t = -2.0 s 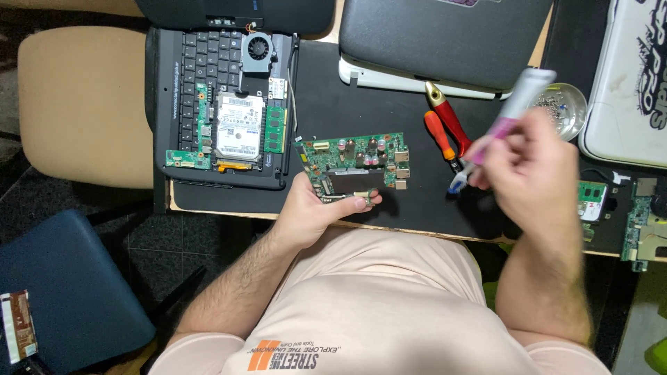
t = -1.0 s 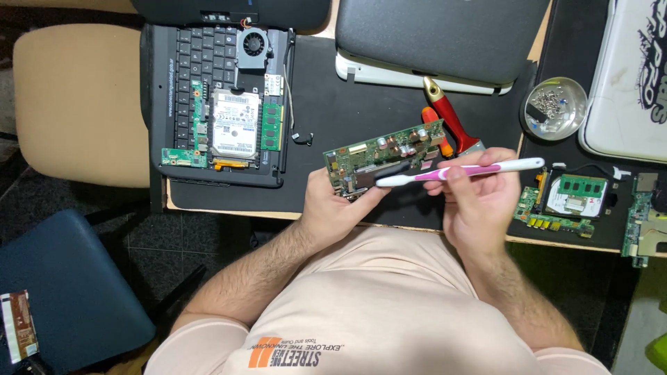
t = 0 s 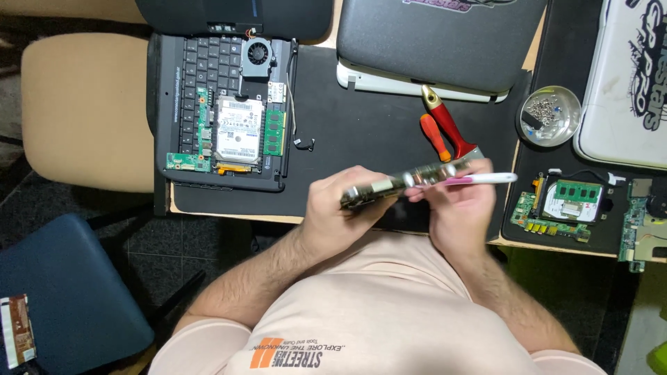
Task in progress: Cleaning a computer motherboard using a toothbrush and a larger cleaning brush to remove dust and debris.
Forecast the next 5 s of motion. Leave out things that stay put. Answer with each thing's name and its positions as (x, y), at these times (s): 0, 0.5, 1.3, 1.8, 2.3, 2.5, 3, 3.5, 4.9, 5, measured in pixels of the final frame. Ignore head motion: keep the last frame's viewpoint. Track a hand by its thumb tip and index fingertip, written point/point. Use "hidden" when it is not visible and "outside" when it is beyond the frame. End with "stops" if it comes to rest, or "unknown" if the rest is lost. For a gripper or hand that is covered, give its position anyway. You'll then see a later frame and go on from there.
green laptop motherboard: (406, 182) (394, 167) (389, 164) (333, 132) (346, 137) (351, 141) (359, 145) (385, 160) (387, 168) (380, 164)
pink and white toothbrush: (450, 180) (441, 177) (435, 177) (468, 172) (404, 200) stops
red-handled paintbrush: (456, 135) (456, 135) (456, 135) (456, 135) (456, 135) (461, 140) (461, 144) (463, 184) (419, 178) (465, 168)
left hand: (393, 191)/(392, 180) (389, 188)/(378, 172) (381, 188)/(370, 174) (355, 164)/(342, 150) (367, 176)/(352, 151) (371, 181)/(355, 153) (374, 188)/(362, 159) (387, 195)/(377, 168) (381, 203)/(375, 179) (380, 207)/(373, 181)
right hand: (426, 177)/(458, 175) (445, 173)/(477, 167) (441, 171)/(468, 166) (471, 167)/(511, 118) (457, 151)/(467, 124) (481, 145)/(477, 139) (462, 153)/(465, 128) (444, 194)/(453, 182) (410, 185)/(421, 195) (445, 180)/(447, 179)

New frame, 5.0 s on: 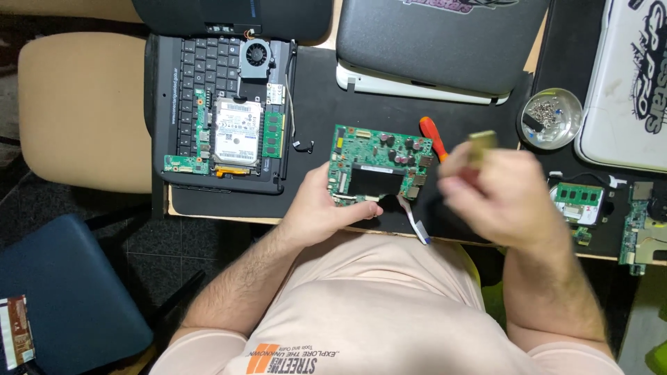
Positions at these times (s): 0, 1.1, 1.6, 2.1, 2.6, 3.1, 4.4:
green laptop motherboard: (379, 167) (404, 150) (404, 156) (409, 180) (410, 186) (414, 188) (409, 191)
red-handled paintbrush: (467, 175) (477, 146) stops
left hand: (380, 211)/(372, 185) (366, 187)/(371, 156) (375, 177)/(373, 179) (372, 186)/(379, 157) (374, 191)/(377, 177) (377, 186)/(383, 176) (380, 192)/(378, 184)
right hand: (446, 183)/(447, 182) (430, 167)/(447, 136) (407, 185)/(434, 147) (418, 183)/(435, 154) (402, 184)/(437, 160) (405, 180)/(437, 158) (407, 192)/(433, 161)

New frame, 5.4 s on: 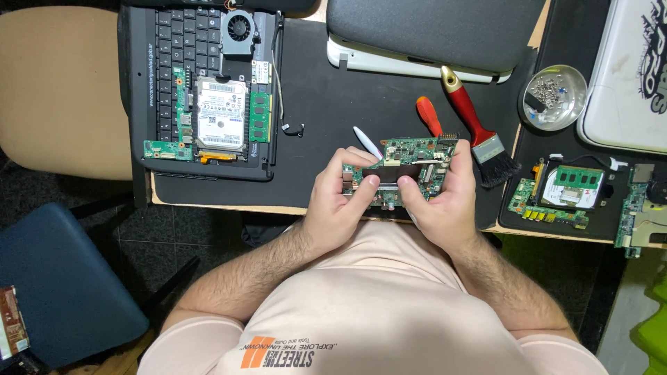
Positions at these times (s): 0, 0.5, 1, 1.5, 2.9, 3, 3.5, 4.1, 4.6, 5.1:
green laptop motherboard: (403, 174) (402, 175) (403, 174) (397, 174) (358, 146) (350, 144) (353, 145) (356, 147) (359, 148) (363, 147)
pink and white toothbrush: (385, 175) (385, 175) (385, 175) (385, 175) (411, 183) (422, 174) (551, 177) (527, 178) (506, 153) (436, 180)
left hand: (372, 173)/(371, 169) (372, 177)/(370, 173) (372, 179)/(371, 175) (365, 178)/(368, 169) (355, 172)/(343, 147) (349, 169)/(335, 145) (353, 167)/(338, 145) (353, 167)/(339, 143) (354, 169)/(341, 149) (356, 169)/(346, 147)
right hand: (407, 174)/(428, 148) (408, 172)/(427, 142) (415, 165)/(431, 131) (438, 160)/(446, 115) (399, 181)/(406, 171) (410, 177)/(419, 168) (493, 161)/(496, 156) (533, 183)/(551, 189) (457, 184)/(485, 155) (437, 178)/(435, 166)

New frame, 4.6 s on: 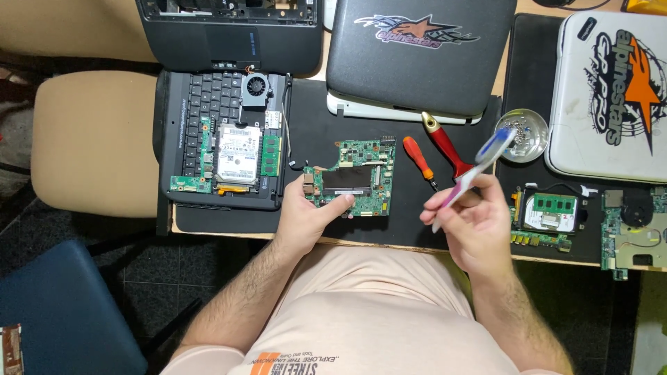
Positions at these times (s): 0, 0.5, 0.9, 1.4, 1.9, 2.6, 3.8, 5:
green laptop motherboard: (354, 180) (357, 179) (364, 184) (369, 185) (362, 182) (361, 180) (360, 180) (351, 182)
pink and white toothbrush: (469, 177) (412, 198) (407, 198) (398, 199) (410, 194) (408, 191) (392, 192) (368, 155)
left hand: (351, 199)/(339, 182) (352, 197)/(343, 180) (355, 203)/(349, 187) (359, 204)/(354, 192) (353, 199)/(349, 188) (350, 199)/(345, 185) (352, 198)/(345, 187) (349, 199)/(337, 187)
right hand: (440, 209)/(462, 184) (421, 204)/(419, 193) (420, 195)/(411, 198) (406, 201)/(400, 204) (419, 197)/(415, 201) (418, 193)/(415, 196) (403, 196)/(404, 203) (453, 171)/(457, 155)

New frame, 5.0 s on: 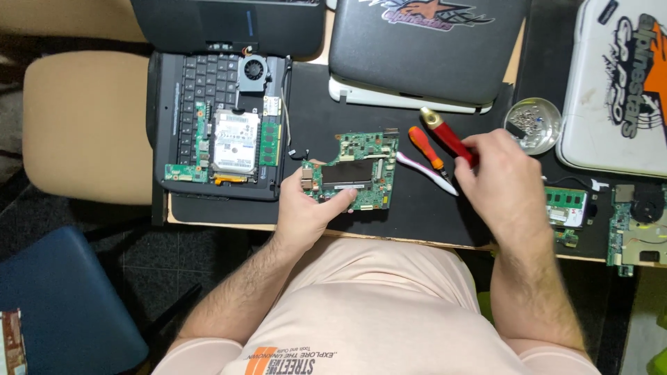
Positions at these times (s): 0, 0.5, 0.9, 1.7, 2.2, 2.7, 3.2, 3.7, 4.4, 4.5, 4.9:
green laptop motherboard: (354, 172) (380, 189) (377, 187) (370, 184) (372, 191) (366, 186) (371, 191) (358, 175) (389, 187) (390, 185) (406, 172)
red-handled paintbrush: (466, 154) (447, 187) (408, 185) (409, 179) (404, 193) (401, 185) (398, 202) (480, 137) stops
left hand: (353, 190)/(340, 177) (380, 204)/(366, 195) (374, 203)/(365, 190) (364, 206)/(355, 191) (368, 211)/(359, 194) (362, 201)/(355, 187) (367, 208)/(357, 194) (329, 173)/(335, 173) (328, 172)/(367, 176) (350, 187)/(370, 182) (347, 184)/(360, 164)
right hand: (462, 160)/(466, 143) (428, 194)/(431, 181) (414, 187)/(402, 183) (406, 189)/(400, 185) (388, 198)/(388, 192) (407, 190)/(407, 186) (394, 205)/(395, 208) (485, 149)/(492, 111) (415, 183)/(410, 150) (415, 180)/(411, 147) (425, 190)/(447, 167)

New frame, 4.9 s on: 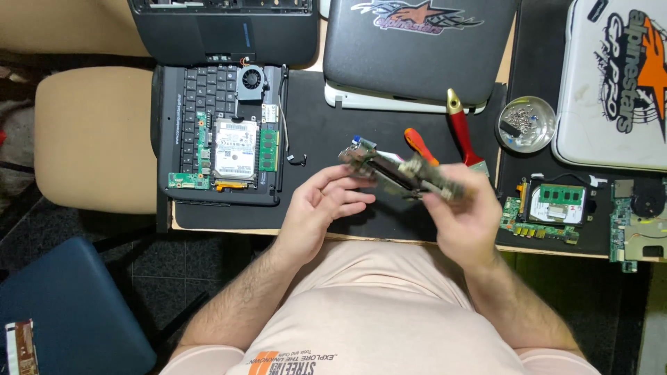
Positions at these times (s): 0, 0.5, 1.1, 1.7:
green laptop motherboard: (401, 175) (364, 191) (357, 198) (365, 185)
pink and white toothbrush: (390, 156) (390, 156) (390, 156) (416, 145)
left hand: (343, 189)/(356, 169) (337, 184)/(339, 161) (348, 178)/(347, 165) (377, 204)/(370, 144)
right hand: (421, 192)/(441, 169) (400, 206)/(390, 196) (431, 162)/(431, 153) (422, 161)/(434, 138)

